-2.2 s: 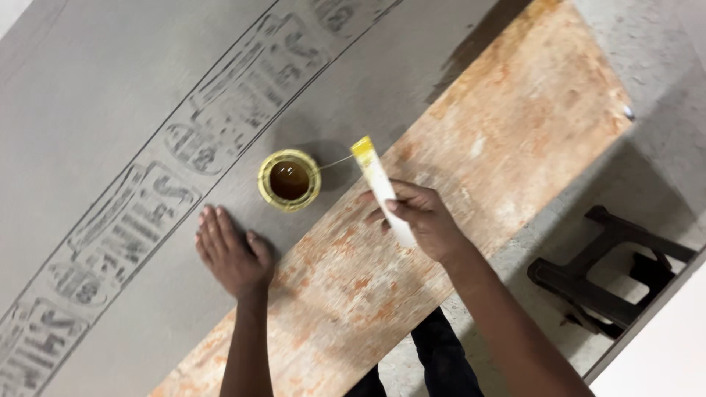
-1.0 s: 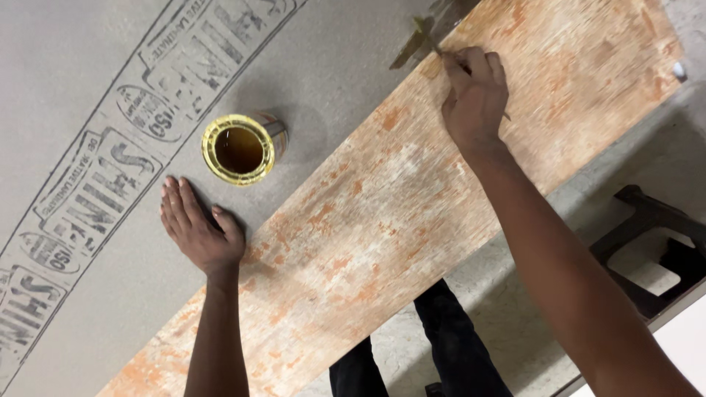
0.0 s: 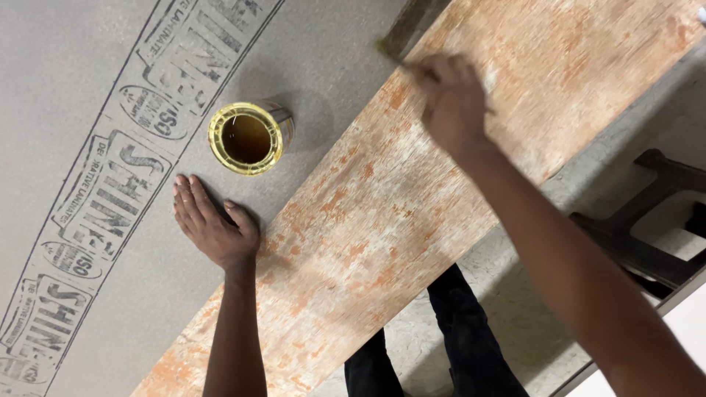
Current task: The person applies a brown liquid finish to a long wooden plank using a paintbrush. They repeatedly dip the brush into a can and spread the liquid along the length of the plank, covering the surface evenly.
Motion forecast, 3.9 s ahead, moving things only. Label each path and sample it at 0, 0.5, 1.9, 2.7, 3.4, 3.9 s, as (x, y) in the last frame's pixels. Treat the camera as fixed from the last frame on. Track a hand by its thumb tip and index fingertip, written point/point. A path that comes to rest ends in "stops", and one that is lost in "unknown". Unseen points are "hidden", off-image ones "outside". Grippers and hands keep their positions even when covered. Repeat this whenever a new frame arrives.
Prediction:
flat white spreader strip with yellow tip: (432, 77) (452, 89) (461, 85) (513, 50) (477, 73) (451, 106)
right hand: (437, 101)/(410, 72) (444, 91)/(433, 74) (461, 93)/(446, 62) (493, 52)/(486, 28) (473, 84)/(454, 48) (443, 114)/(429, 83)

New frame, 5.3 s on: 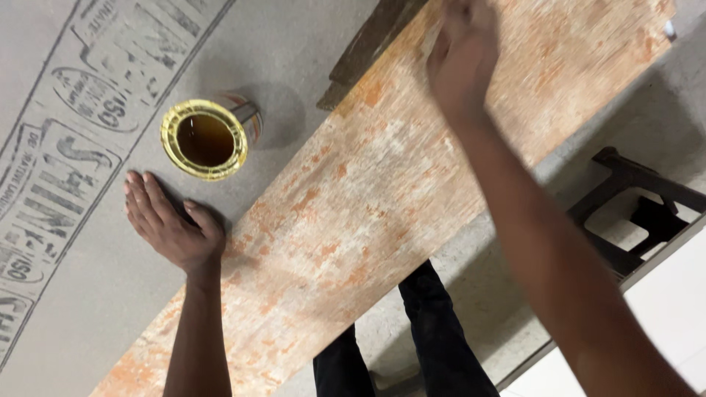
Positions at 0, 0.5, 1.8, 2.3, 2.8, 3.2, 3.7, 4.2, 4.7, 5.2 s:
flat white spreader strip with yellow tip: (463, 11) hidden (450, 68) (375, 159) (366, 130) (346, 199) (494, 22) (451, 58) (407, 87) (377, 123)
left hand: (188, 205)/(145, 179) (189, 203)/(148, 176) (190, 199)/(146, 171) (195, 200)/(149, 173) (196, 199)/(149, 173) (203, 199)/(158, 171) (208, 199)/(167, 171) (199, 199)/(156, 170) (194, 199)/(151, 172) (211, 198)/(166, 171)
right hand: (451, 23)/outside (467, 1)/outside (449, 81)/(435, 53) (364, 168)/(349, 142) (369, 134)/(358, 108) (336, 212)/(321, 152) (502, 31)/(508, 1) (456, 43)/(438, 37) (400, 108)/(379, 86) (365, 131)/(349, 108)

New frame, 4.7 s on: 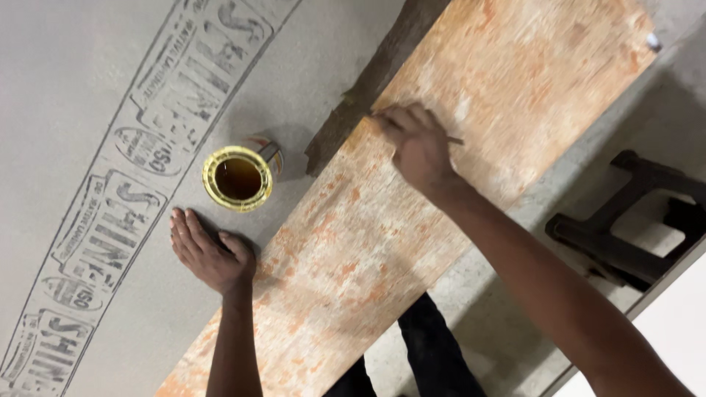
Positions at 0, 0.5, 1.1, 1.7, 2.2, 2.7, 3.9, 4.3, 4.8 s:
flat white spreader strip with yellow tip: (404, 120) (379, 153) (385, 190) (311, 175) (248, 193) (277, 186) (287, 190) (359, 168) (394, 174)
open tin can with yellow rim: (240, 175) (240, 175) (240, 175) (271, 178) (203, 217) (225, 200) (230, 173) stops
left hand: (222, 231)/(186, 209) (236, 229)/(199, 207) (268, 240)/(203, 207) (321, 183)/(249, 138) (268, 197)/(187, 178) (287, 190)/(208, 168) (245, 239)/(211, 217) stops
right hand: (400, 139)/(379, 121) (369, 161)/(353, 143) (385, 208)/(383, 195) (301, 179)/(291, 166) (245, 209)/(232, 198) (281, 181)/(279, 177) (294, 198)/(278, 185) (369, 185)/(356, 164) (392, 176)/(382, 158)

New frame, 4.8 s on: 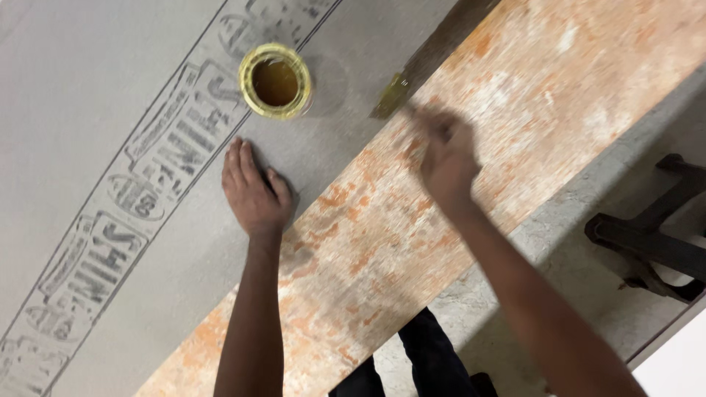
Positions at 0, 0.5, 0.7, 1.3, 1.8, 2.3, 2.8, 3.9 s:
flat white spreader strip with yellow tip: (434, 130) (424, 144) (479, 103) (492, 91) (453, 134) (454, 135) (478, 116) (493, 101)
right hand: (431, 132)/(424, 112) (406, 148)/(403, 139) (474, 101)/(463, 81) (495, 92)/(486, 65) (453, 144)/(437, 117) (453, 129)/(439, 115) (457, 111)/(450, 94) (490, 110)/(474, 87)

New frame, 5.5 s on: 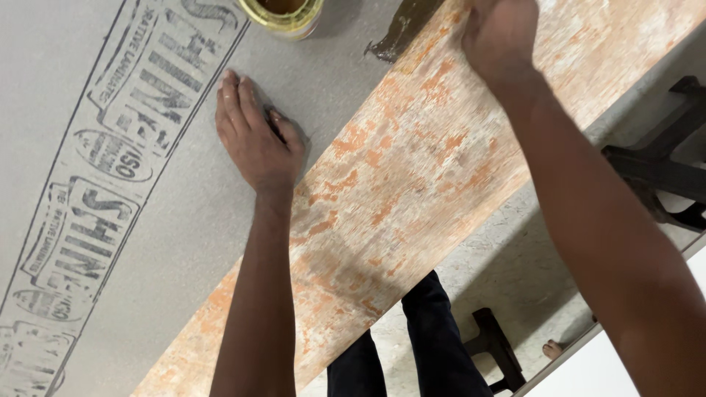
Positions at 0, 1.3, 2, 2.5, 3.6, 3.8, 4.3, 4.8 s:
flat white spreader strip with yellow tip: hidden (381, 141) (412, 104) (465, 77) (465, 55) (422, 118) (381, 178) (458, 67)
left hand: (272, 115)/(242, 78) (264, 151)/(241, 114) (266, 150)/(244, 114) (263, 147)/(243, 111) (270, 144)/(246, 106) (267, 144)/(245, 104) (259, 148)/(251, 113) (263, 151)/(255, 116)
right hand: (482, 9)/outside (380, 145)/(365, 132) (408, 118)/(409, 93) (470, 88)/(464, 58) (468, 80)/(464, 52) (427, 129)/(415, 104) (375, 177)/(366, 163) (459, 95)/(453, 61)

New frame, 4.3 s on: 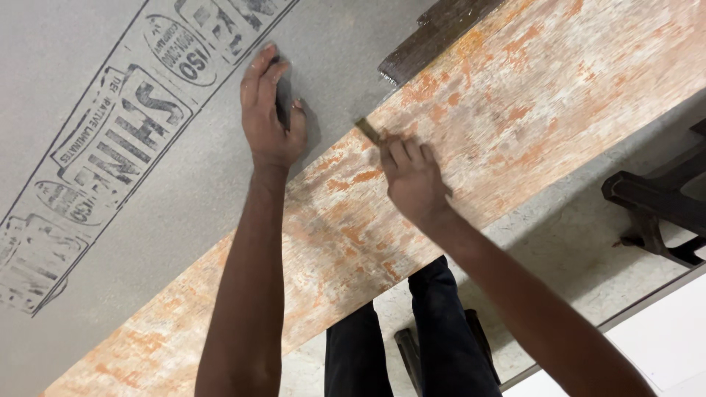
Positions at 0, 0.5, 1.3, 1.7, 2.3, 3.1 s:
flat white spreader strip with yellow tip: (402, 157) (502, 55) (401, 161) (396, 148) (388, 128) (362, 167)
left hand: (287, 104)/(285, 66) (290, 108)/(288, 70) (290, 113)/(287, 74) (289, 106)/(285, 67) (278, 119)/(275, 83) (274, 139)/(268, 104)
right hand: (396, 154)/(389, 139) (497, 85)/(498, 47) (392, 164)/(384, 147) outside (391, 136)/(384, 108) (355, 160)/(351, 148)

